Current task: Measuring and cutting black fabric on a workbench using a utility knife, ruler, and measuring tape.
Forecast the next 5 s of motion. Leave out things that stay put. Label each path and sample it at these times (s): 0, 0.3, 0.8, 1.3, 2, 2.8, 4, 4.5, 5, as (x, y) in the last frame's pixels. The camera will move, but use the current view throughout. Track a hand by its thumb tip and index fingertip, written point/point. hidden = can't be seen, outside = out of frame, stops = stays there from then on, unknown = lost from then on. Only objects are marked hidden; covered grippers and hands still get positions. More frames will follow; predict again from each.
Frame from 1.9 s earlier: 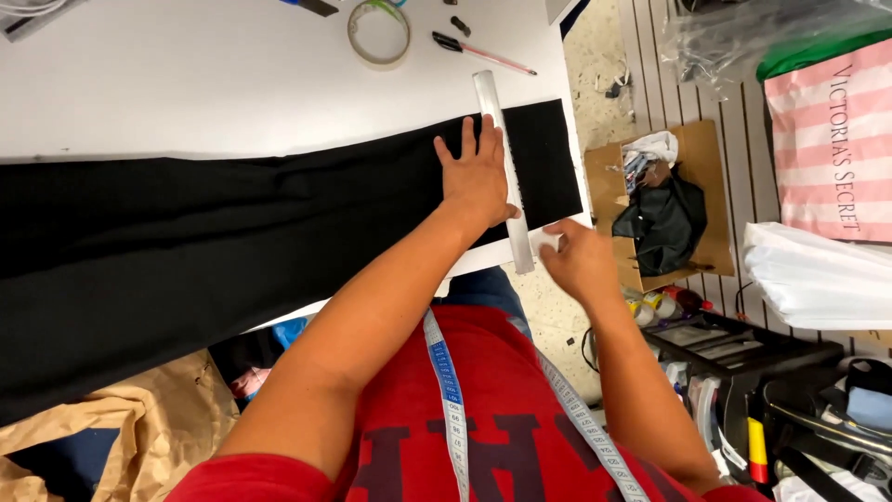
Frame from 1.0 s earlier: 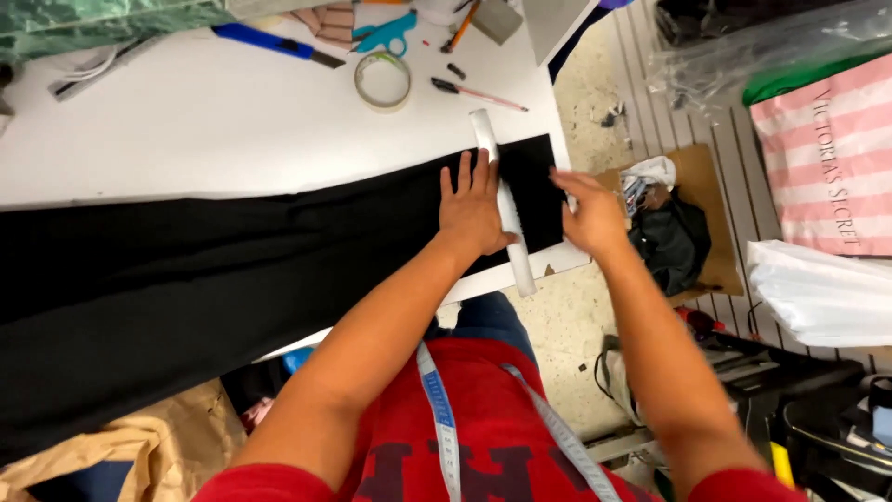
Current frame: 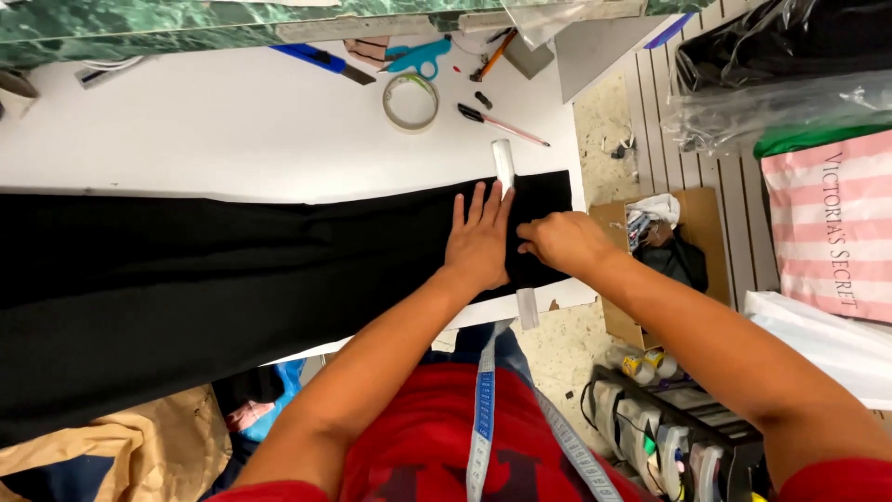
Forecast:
black trousers: (272, 283) (248, 288) (274, 280) (284, 281) (284, 281) (284, 281) (290, 284) (262, 288) (264, 288)
white tailor's chalk: hidden hidden (571, 228) (531, 208) (537, 236) (542, 275) (578, 243) (542, 238) hidden
left hand: (506, 275)/(508, 190) (569, 288)/(575, 203) (523, 266)/(511, 197) (522, 265)/(506, 196) (522, 264)/(507, 196) (523, 264)/(507, 197) (521, 268)/(506, 200) (500, 239)/(507, 198) (487, 239)/(501, 206)
right hand: (525, 244)/(527, 242) (544, 247)/(551, 251) (562, 183)/(564, 191) (533, 217)/(540, 198) (543, 244)/(544, 225) (542, 287)/(547, 268) (544, 249)/(577, 225) (547, 244)/(539, 234) (529, 242)/(513, 238)

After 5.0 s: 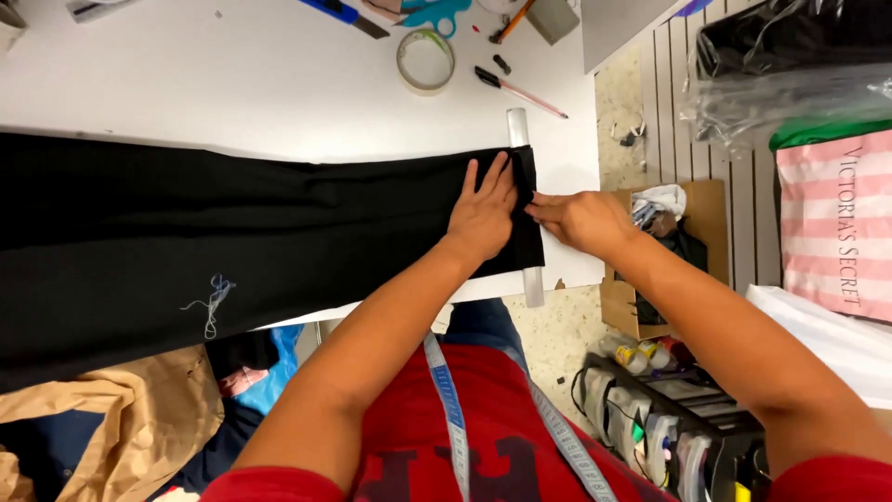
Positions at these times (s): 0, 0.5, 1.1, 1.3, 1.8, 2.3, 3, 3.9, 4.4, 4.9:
silver metal ruler: (525, 206) (525, 206) (525, 206) (525, 206) (525, 206) (525, 206) (525, 206) (530, 209) (530, 210) (421, 136)
black trousers: (272, 243) (259, 239) (291, 235) stops
white tailor's chalk: hidden hidden (558, 184) (556, 162) (544, 165) (553, 246) (540, 125) (625, 291) (649, 282) (631, 255)
left hand: (503, 210)/(520, 178) (544, 233)/(549, 155) (537, 236)/(526, 167) (537, 235)/(524, 166) (538, 235)/(526, 165) (534, 234)/(525, 165) (537, 236)/(527, 161) (532, 210)/(481, 150) (549, 205)/(514, 149) (493, 247)/(507, 207)
right hand: (547, 217)/(530, 212) (553, 222)/(552, 222) (566, 195)/(566, 169) (549, 167)/(559, 146) (542, 170)/(542, 155) (550, 251)/(550, 235) (542, 129)/(537, 113) (628, 293)/(635, 279) (656, 261)/(650, 261) (630, 269)/(608, 251)

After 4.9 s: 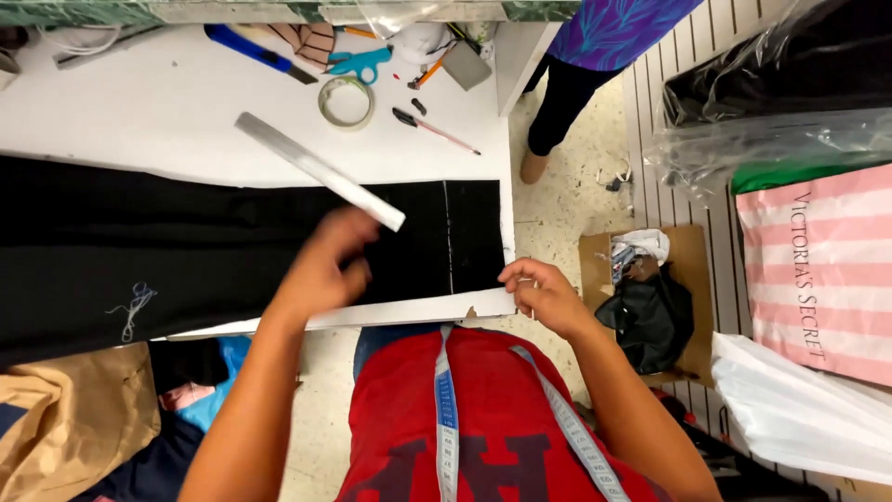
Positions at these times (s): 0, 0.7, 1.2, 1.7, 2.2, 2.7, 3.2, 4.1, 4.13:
white tailor's chalk: (524, 284) (538, 283) hidden hidden hidden (524, 228) (532, 219) (526, 177) (514, 185)
blue and white measuring tape: (446, 407) (590, 388) (569, 405) (540, 284) (572, 296) (560, 319) (548, 321) (518, 332) (512, 333)
left hand: (366, 267)/(377, 230) (420, 276)/(424, 274) (543, 352)/(565, 336) (453, 248)/(435, 240) (443, 274)/(463, 289) (421, 229)/(429, 226) (506, 248)/(477, 203) stops
right hand: (524, 298)/(503, 279) (525, 305)/(523, 292) (522, 382)/(481, 356) (542, 311)/(527, 274) (522, 265)/(517, 238) (492, 200)/(499, 209) (504, 193)/(510, 196) (520, 148)/(510, 154) (514, 163)/(503, 164)

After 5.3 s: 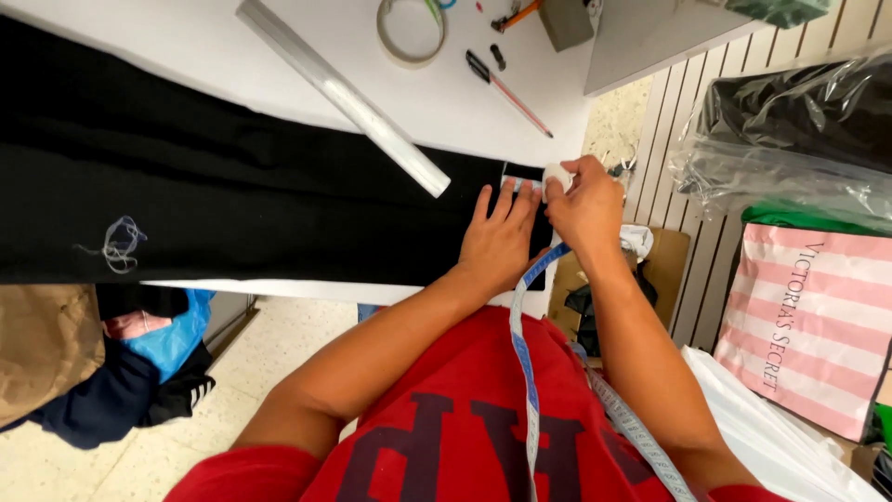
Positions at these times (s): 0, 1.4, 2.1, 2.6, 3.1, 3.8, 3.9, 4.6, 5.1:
white tailor's chalk: (557, 177) hidden hidden hidden hidden (575, 299) (558, 283) (542, 269) (539, 264)
blue and white measuring tape: (519, 339) (484, 365) (487, 377) (496, 379) (498, 378) (511, 385) (512, 386) (491, 401) (483, 404)
left hand: (549, 245)/(538, 190) (518, 313)/(521, 304) (518, 328)/(521, 317) (509, 324)/(520, 298) (507, 323)/(522, 294) (509, 322)/(531, 289) (504, 326)/(530, 291) (497, 323)/(527, 288) (493, 329)/(525, 290)
right hand: (557, 181)/(565, 170) (561, 265)/(554, 265) (576, 273)/(571, 296) (523, 287)/(537, 300) (528, 283)/(536, 294) (573, 309)/(568, 272) (566, 293)/(574, 261) (542, 276)/(552, 270) (536, 269)/(551, 266)

